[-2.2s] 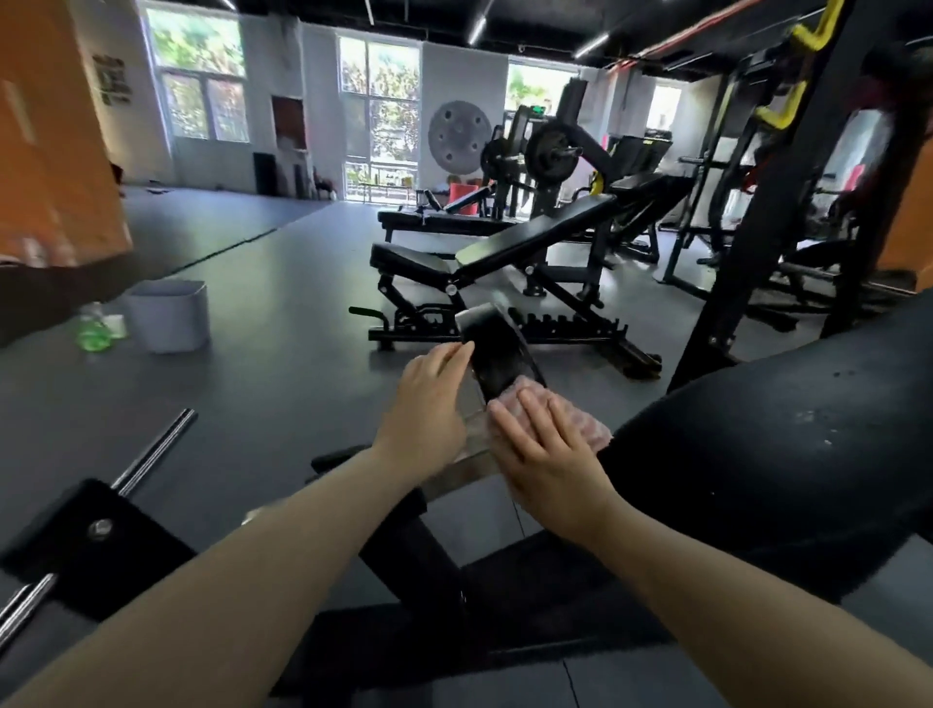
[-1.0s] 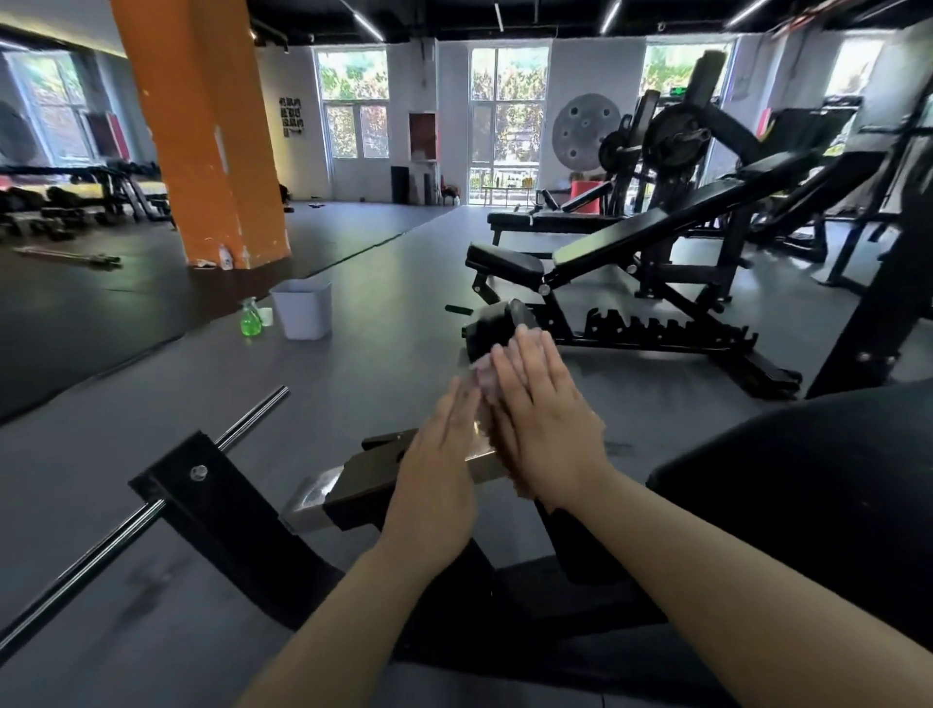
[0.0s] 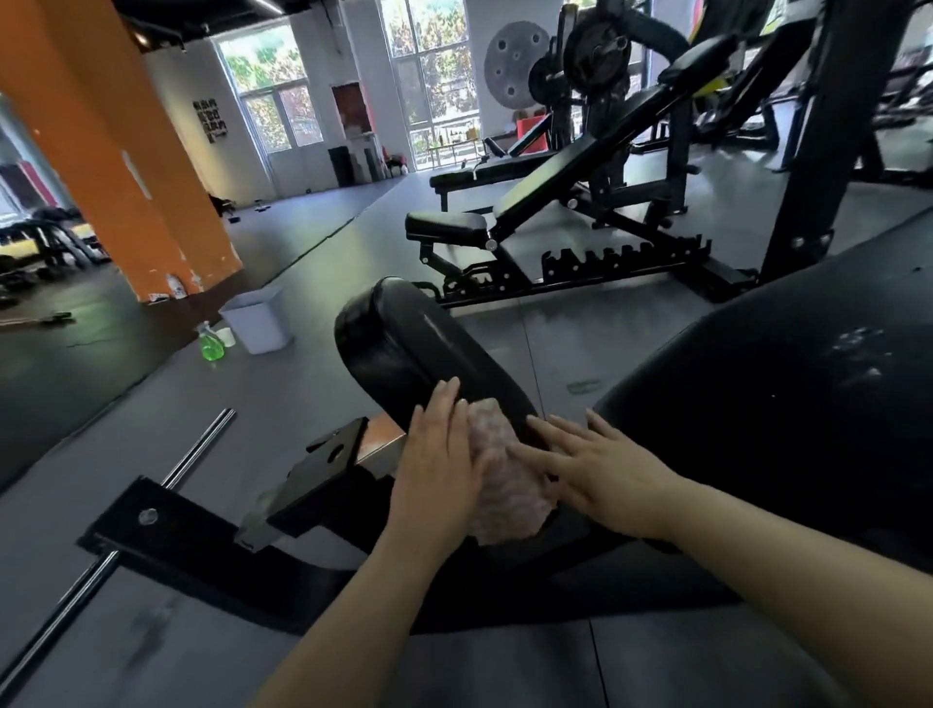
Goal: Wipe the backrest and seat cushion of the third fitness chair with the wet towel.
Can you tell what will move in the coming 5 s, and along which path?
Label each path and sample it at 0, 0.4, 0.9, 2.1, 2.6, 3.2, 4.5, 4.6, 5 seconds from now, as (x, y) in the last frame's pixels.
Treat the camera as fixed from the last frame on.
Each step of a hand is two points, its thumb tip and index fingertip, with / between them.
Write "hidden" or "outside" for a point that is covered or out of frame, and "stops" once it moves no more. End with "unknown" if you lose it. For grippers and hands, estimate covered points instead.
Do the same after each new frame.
pink striped wet towel: (501, 474) (481, 450) (501, 471) (527, 464) (512, 479) (410, 400) (500, 501) (507, 508) (509, 517)
left hand: (486, 442)/(449, 396) (476, 425)/(481, 395) (501, 563)/(521, 508) (535, 526)/(548, 477) (515, 521)/(545, 518) (457, 400)/(400, 370) unknown
right hand: (541, 485)/(508, 436) (616, 486)/(598, 465) (640, 505)/(628, 481) (639, 511)/(622, 468) (627, 544)/(604, 506) (481, 393)/(453, 401) (511, 453)/(500, 439) (541, 477)/(536, 487) (514, 525)/(524, 508)

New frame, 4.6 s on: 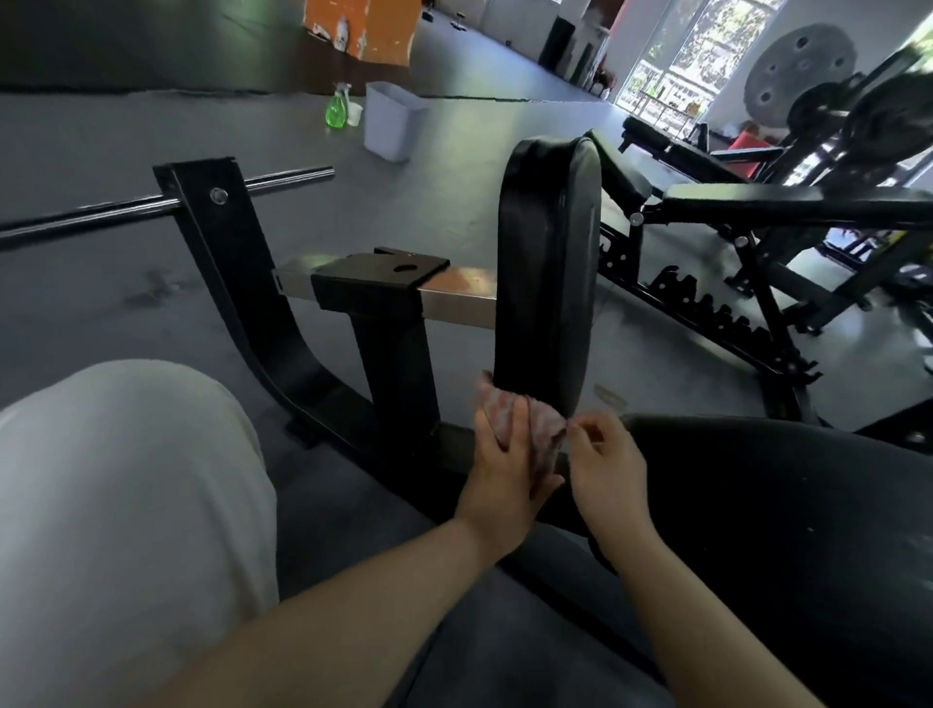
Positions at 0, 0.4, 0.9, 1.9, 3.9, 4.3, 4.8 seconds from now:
pink striped wet towel: (522, 423) (517, 432) (531, 449) (590, 401) hidden (572, 160) (603, 279)
left hand: (564, 467)/(520, 383) (449, 455)/(523, 399) (482, 413)/(523, 399) (524, 296)/(558, 256) (538, 167)/(557, 151) (546, 181)/(552, 149) (561, 231)/(568, 164)
right hand: (572, 424)/(562, 428) (517, 440)/(530, 436) (547, 406)/(566, 442) (562, 330)/(581, 303) (586, 112)/(576, 116) (571, 125)/(592, 119) (607, 251)/(595, 256)

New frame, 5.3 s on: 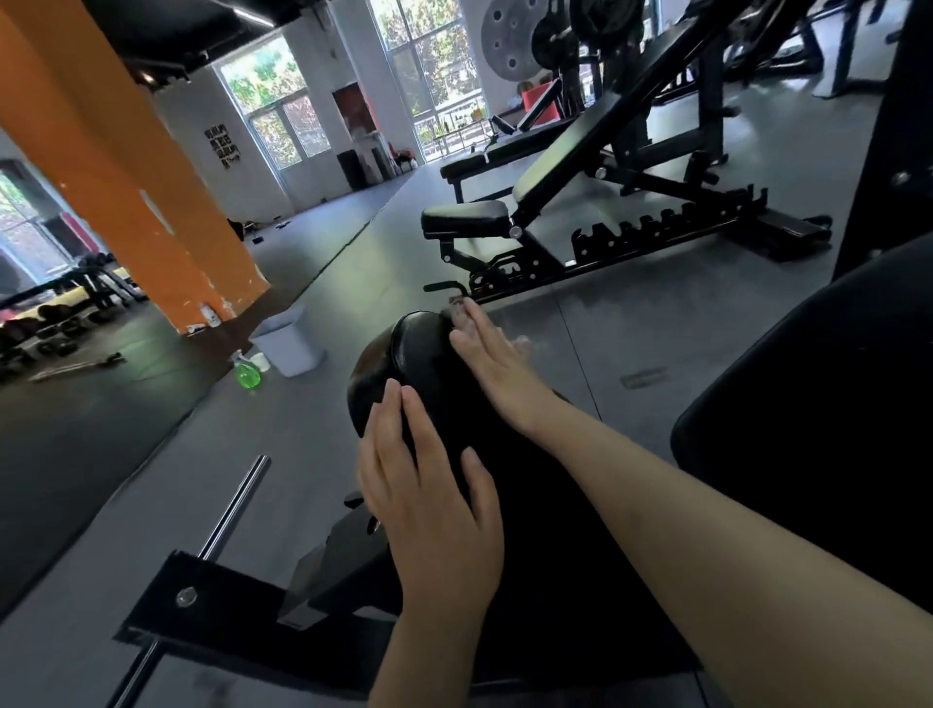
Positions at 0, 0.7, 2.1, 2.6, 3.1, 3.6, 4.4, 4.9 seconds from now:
pink striped wet towel: (485, 328) (550, 380) (534, 385) (543, 445) (543, 432) (549, 434) (589, 469) (603, 504)
left hand: (459, 446)/(407, 384) (461, 448)/(407, 382) (583, 434)/(537, 366) (587, 470)/(562, 415) (566, 449)/(542, 377) (613, 482)/(580, 412) (657, 529)/(645, 464) (644, 562)/(622, 483)
right hand: (452, 331)/(462, 297) (542, 378)/(531, 359) (547, 427)/(521, 349) (532, 449)/(490, 419) (572, 458)/(562, 405) (641, 509)/(599, 463) (757, 533)/(737, 509) (763, 533)/(742, 509)

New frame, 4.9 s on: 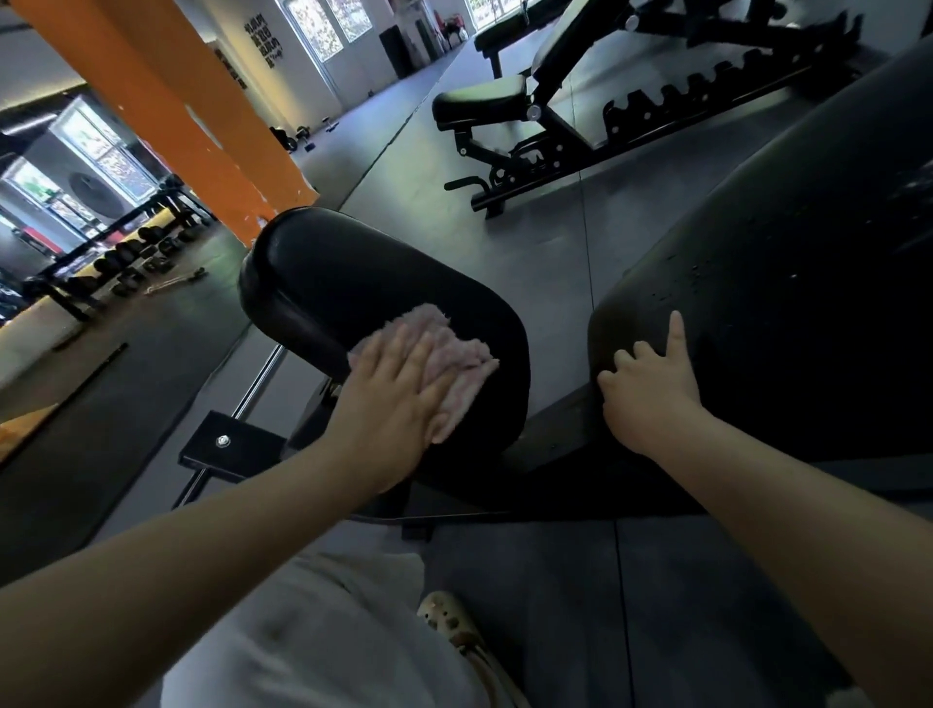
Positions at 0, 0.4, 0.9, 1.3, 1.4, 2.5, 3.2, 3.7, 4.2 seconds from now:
pink striped wet towel: (437, 362) (505, 353) (439, 268) (349, 221) (325, 220) (521, 354) (592, 341) (590, 369) (604, 368)
left hand: (456, 403)/(468, 349) (543, 397)/(549, 354) (471, 279)/(460, 246) (390, 244)/(360, 190) (366, 244)/(333, 187) (550, 407)/(542, 359) (612, 337)/(599, 316) (610, 366)/(604, 338) (624, 366)/(608, 342)
right hand: (611, 394)/(612, 378) (610, 394)/(612, 375) (609, 393)/(610, 377) (606, 381)/(607, 372) (605, 379)/(607, 373) (608, 377)/(619, 348) (706, 386)/(727, 356) stops

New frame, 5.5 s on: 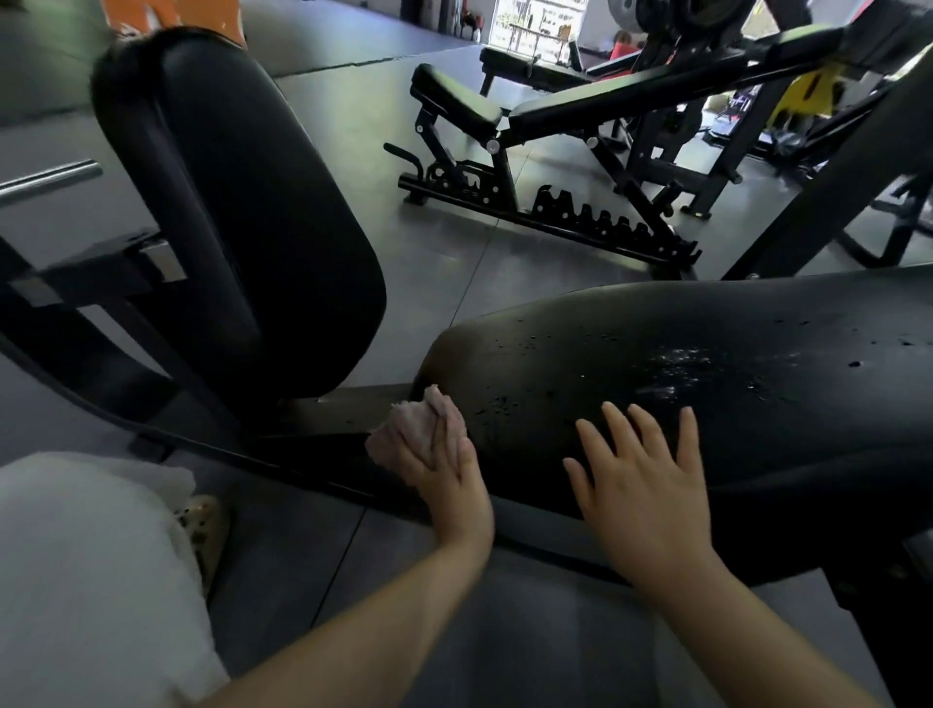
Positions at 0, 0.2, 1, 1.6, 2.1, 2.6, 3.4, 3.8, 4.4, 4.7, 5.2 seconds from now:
pink striped wet towel: (413, 432) (486, 455) (532, 458) (704, 459) (721, 472) (703, 456) outside outside outside outside outside
left hand: (471, 428)/(406, 399) (557, 477)/(513, 419) (592, 504)/(561, 435) (798, 542)/(764, 448) (690, 470)/(669, 411) (603, 489)/(631, 473) (773, 487)/(772, 463) (932, 464)/outside outside outside outside
right hand: (576, 461)/(597, 441) (609, 484)/(625, 447) (646, 502)/(650, 455) (829, 492)/(823, 440) (786, 470)/(801, 446) (706, 481)/(698, 439) outside outside outside outside outside

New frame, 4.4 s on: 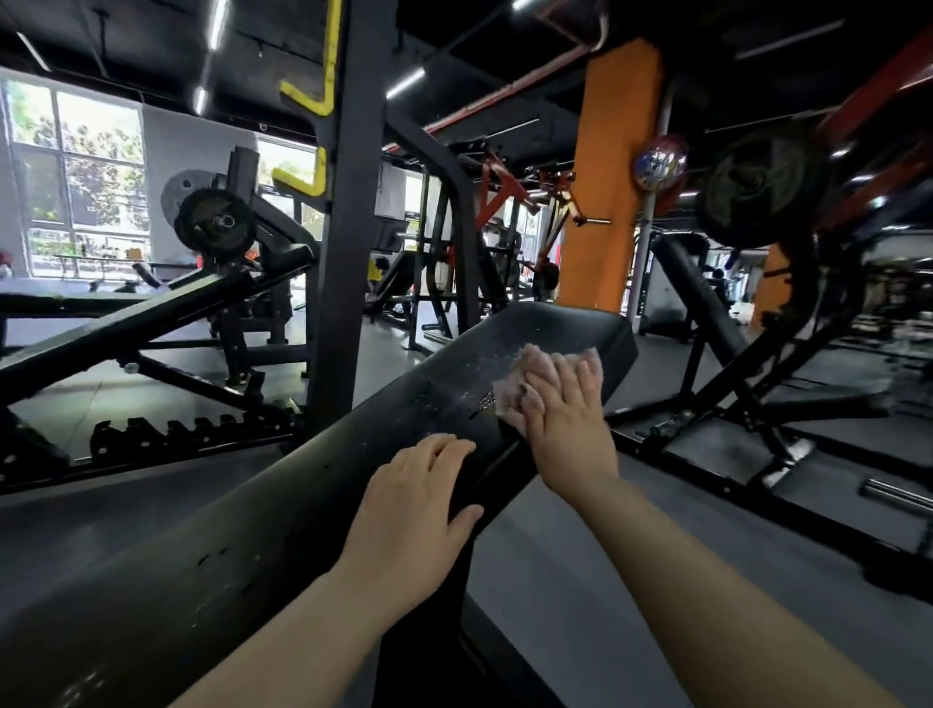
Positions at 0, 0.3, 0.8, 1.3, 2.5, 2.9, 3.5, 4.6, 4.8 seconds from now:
pink striped wet towel: (539, 384) (568, 361) (591, 332) (572, 312) (609, 316) (621, 339) (526, 458) (408, 570) (405, 572)
left hand: (490, 491)/(482, 420) (538, 432)/(532, 366) (557, 411)/(559, 369) (555, 410)/(558, 373) (553, 412)/(559, 381) (549, 417)/(553, 386) (473, 488)/(491, 430) (410, 651)/(422, 577) (410, 650)/(419, 565)
right hand: (529, 388)/(537, 355) (537, 374)/(571, 336) (572, 341)/(590, 309) (567, 322)/(566, 297) (587, 320)/(609, 307) (590, 338)/(638, 332) (483, 458)/(536, 441) (431, 665)/(410, 565) (458, 635)/(432, 560)

